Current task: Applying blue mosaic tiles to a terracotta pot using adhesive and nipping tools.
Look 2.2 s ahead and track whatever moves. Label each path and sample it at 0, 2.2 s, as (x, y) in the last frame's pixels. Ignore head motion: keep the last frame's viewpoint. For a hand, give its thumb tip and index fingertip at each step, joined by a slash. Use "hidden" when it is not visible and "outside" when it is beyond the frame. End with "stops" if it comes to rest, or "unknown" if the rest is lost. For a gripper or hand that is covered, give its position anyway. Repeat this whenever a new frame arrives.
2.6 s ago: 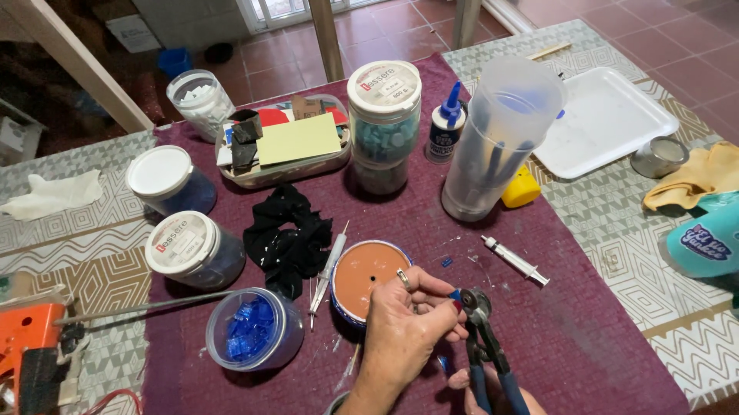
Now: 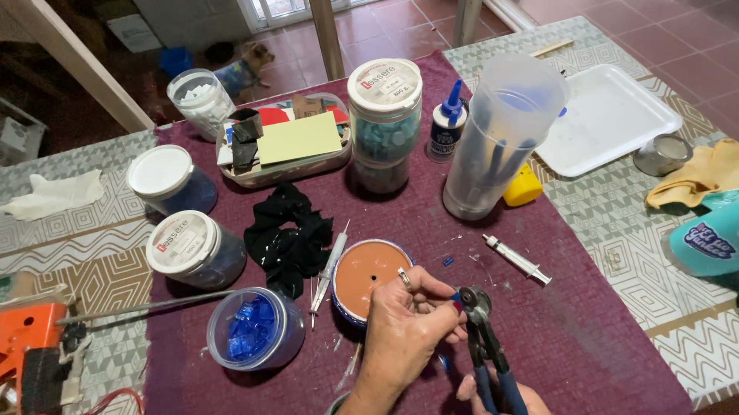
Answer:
right hand: (478, 396)/(473, 374) (452, 376)/(485, 406)

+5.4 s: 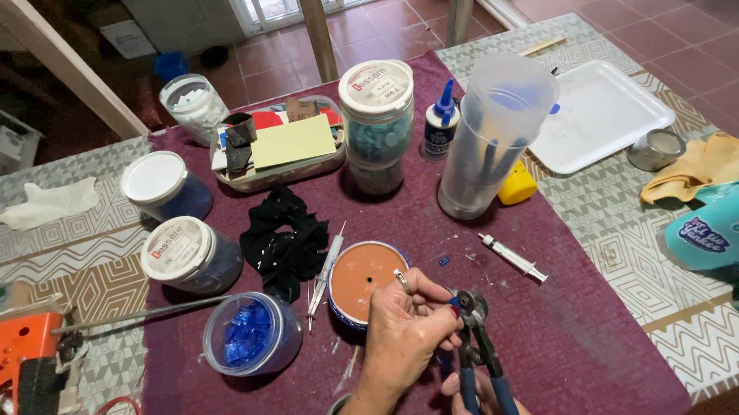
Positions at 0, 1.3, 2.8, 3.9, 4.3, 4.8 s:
tile nippers with dark blue handles: (479, 346) (480, 343) (489, 341) (496, 340) (489, 342) (482, 341)
left hand: (452, 313)/(446, 303) (450, 314)/(446, 301) (457, 309)/(456, 285) (444, 309)/(448, 290) (441, 312)/(440, 298) (442, 308)/(438, 293)
right hand: (457, 384)/(464, 391) (461, 375)/(465, 387) (475, 378)/(465, 385) (498, 355)/(470, 380) (497, 361)/(466, 380) (495, 391)/(461, 380)

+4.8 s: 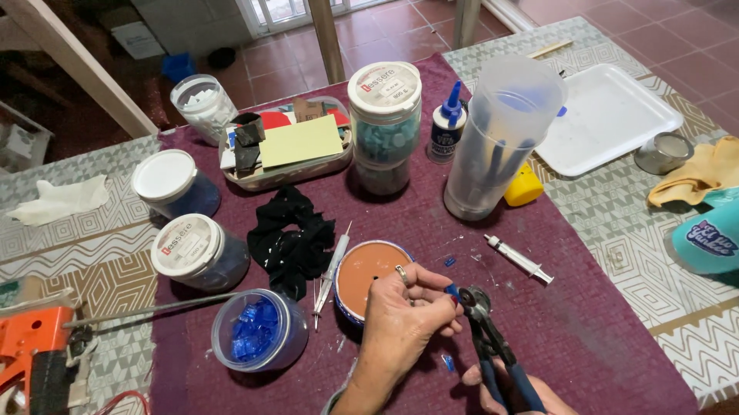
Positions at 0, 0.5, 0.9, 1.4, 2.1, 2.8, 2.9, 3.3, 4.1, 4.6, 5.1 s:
right hand: (502, 391)/(468, 380) (501, 367)/(461, 379) (498, 365)/(466, 387) (497, 366)/(463, 374) (503, 411)/(464, 375) (500, 369)/(457, 367) (499, 364)/(457, 370) (505, 407)/(460, 373) (499, 364)/(460, 381) (494, 366)/(465, 387) (495, 364)/(467, 390)

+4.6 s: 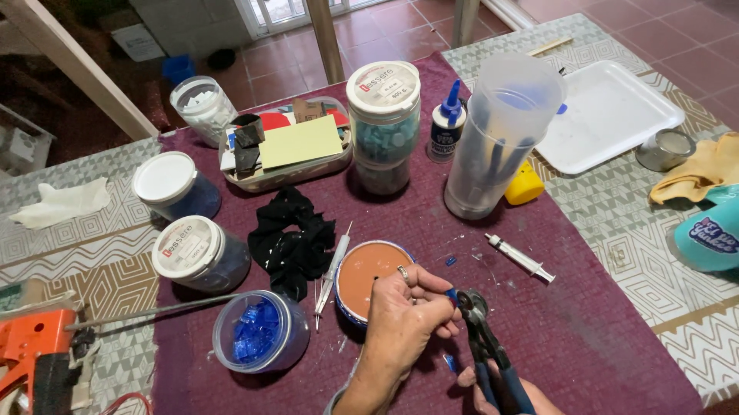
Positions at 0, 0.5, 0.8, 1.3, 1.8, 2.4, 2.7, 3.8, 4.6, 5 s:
tile nippers with dark blue handles: (485, 345) (485, 346) (485, 346) (487, 347) (485, 345) (484, 345) (484, 345) (493, 343) (495, 347) (548, 316)
small blue mosaic tile: (451, 295) (452, 297) (452, 296) (454, 297) (452, 296) (452, 296) (452, 296) (461, 296) (462, 304) (394, 268)
left hand: (448, 305)/(448, 292) (451, 306)/(448, 293) (449, 306)/(447, 293) (447, 307)/(451, 293) (452, 306)/(450, 293) (453, 306)/(449, 294) (452, 308)/(448, 294) (446, 301)/(453, 293) (448, 307)/(453, 301) (382, 280)/(397, 258)
right hand: (495, 365)/(466, 386) (496, 363)/(468, 390) (493, 377)/(475, 383) (483, 371)/(464, 381) (496, 367)/(464, 384) (493, 365)/(460, 382) (493, 366)/(466, 384) (505, 410)/(466, 383) (487, 396)/(477, 399) (554, 377)/(572, 318)

